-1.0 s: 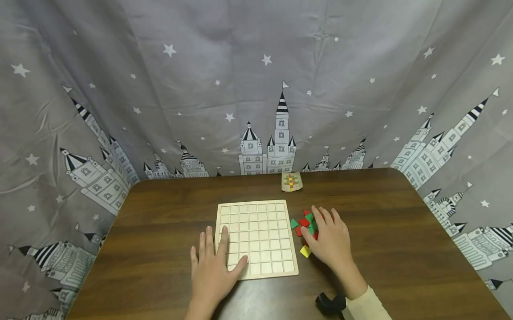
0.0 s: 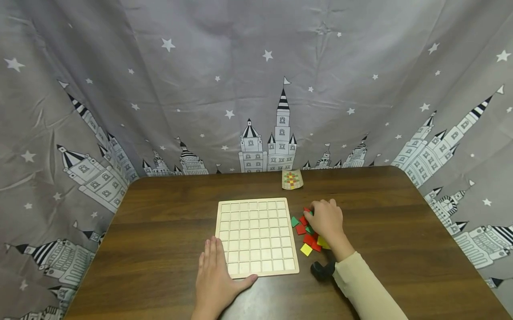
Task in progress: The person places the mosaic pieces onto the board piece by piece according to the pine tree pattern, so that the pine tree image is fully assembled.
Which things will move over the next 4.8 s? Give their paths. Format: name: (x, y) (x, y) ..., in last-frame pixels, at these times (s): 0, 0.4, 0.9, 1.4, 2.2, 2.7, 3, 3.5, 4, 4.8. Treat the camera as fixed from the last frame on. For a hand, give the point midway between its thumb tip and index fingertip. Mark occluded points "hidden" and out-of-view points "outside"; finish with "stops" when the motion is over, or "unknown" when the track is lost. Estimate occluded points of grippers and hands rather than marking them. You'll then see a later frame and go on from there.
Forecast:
red triangle mosaic piece: (306, 210) (305, 209) (302, 208) (301, 208) (301, 207) (299, 207) (297, 208) (297, 203) (271, 197) (254, 201)
right hand: (297, 211) (296, 209) (294, 207) (295, 205) (289, 207) (287, 208) (285, 209) (283, 203) (258, 198) (242, 202)

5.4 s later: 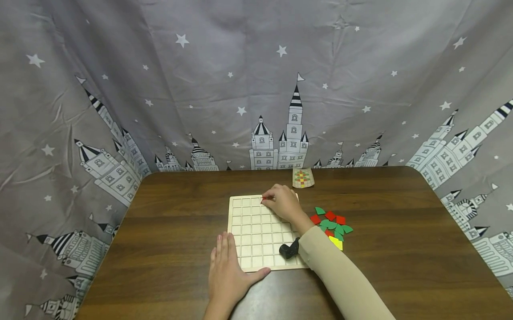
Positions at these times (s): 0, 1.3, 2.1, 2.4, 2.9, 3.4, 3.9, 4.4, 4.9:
right hand: (252, 200) (256, 204) (308, 203) (309, 209) (307, 204) stops

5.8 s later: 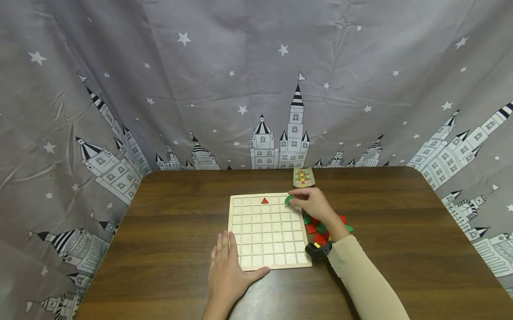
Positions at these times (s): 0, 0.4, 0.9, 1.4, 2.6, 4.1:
green quarter-circle mosaic piece: (289, 200) (264, 202) (256, 208) stops
right hand: (279, 198) (255, 200) (246, 205) (246, 207) (246, 209) (313, 206)

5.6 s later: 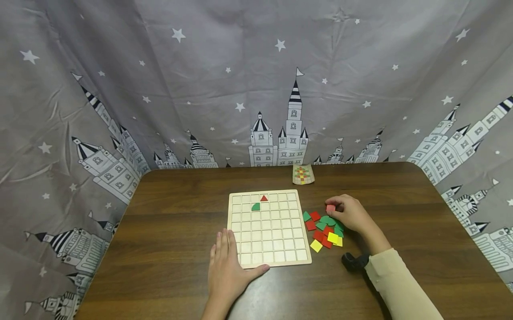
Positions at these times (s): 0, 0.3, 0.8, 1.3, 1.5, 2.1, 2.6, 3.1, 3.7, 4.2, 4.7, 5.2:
red square mosaic piece: (330, 209) (329, 206) (328, 203) (309, 196) (297, 196) (268, 205) (266, 205) stops
right hand: (317, 207) (318, 205) (315, 202) (296, 195) (283, 194) (254, 203) stops

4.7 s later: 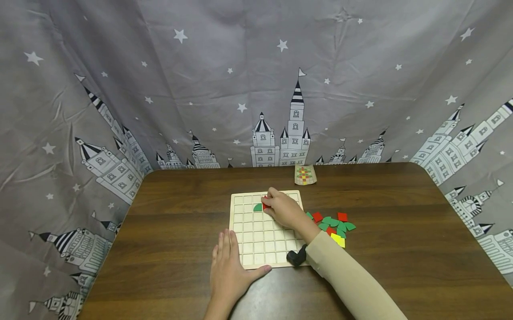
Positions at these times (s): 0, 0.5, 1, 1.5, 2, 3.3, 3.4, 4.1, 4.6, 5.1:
right hand: (252, 206) (252, 206) (254, 208) (270, 208) (313, 206) (323, 216) (322, 217) (320, 214) stops

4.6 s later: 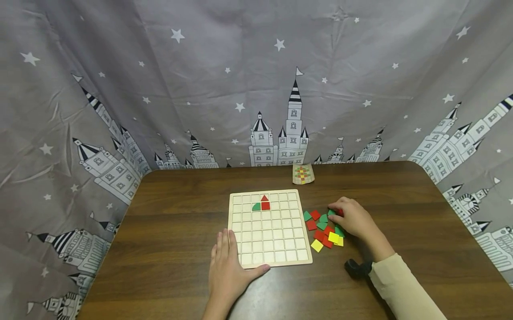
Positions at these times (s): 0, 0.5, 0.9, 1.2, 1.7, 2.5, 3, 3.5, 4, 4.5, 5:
green quarter-circle mosaic piece: (331, 213) (331, 213) (330, 214) (330, 214) (330, 214) (284, 204) (274, 204) stops
right hand: (319, 212) (317, 213) (316, 213) (315, 213) (316, 212) (272, 205) (261, 205) (261, 206) (262, 207) (264, 208) (287, 207)

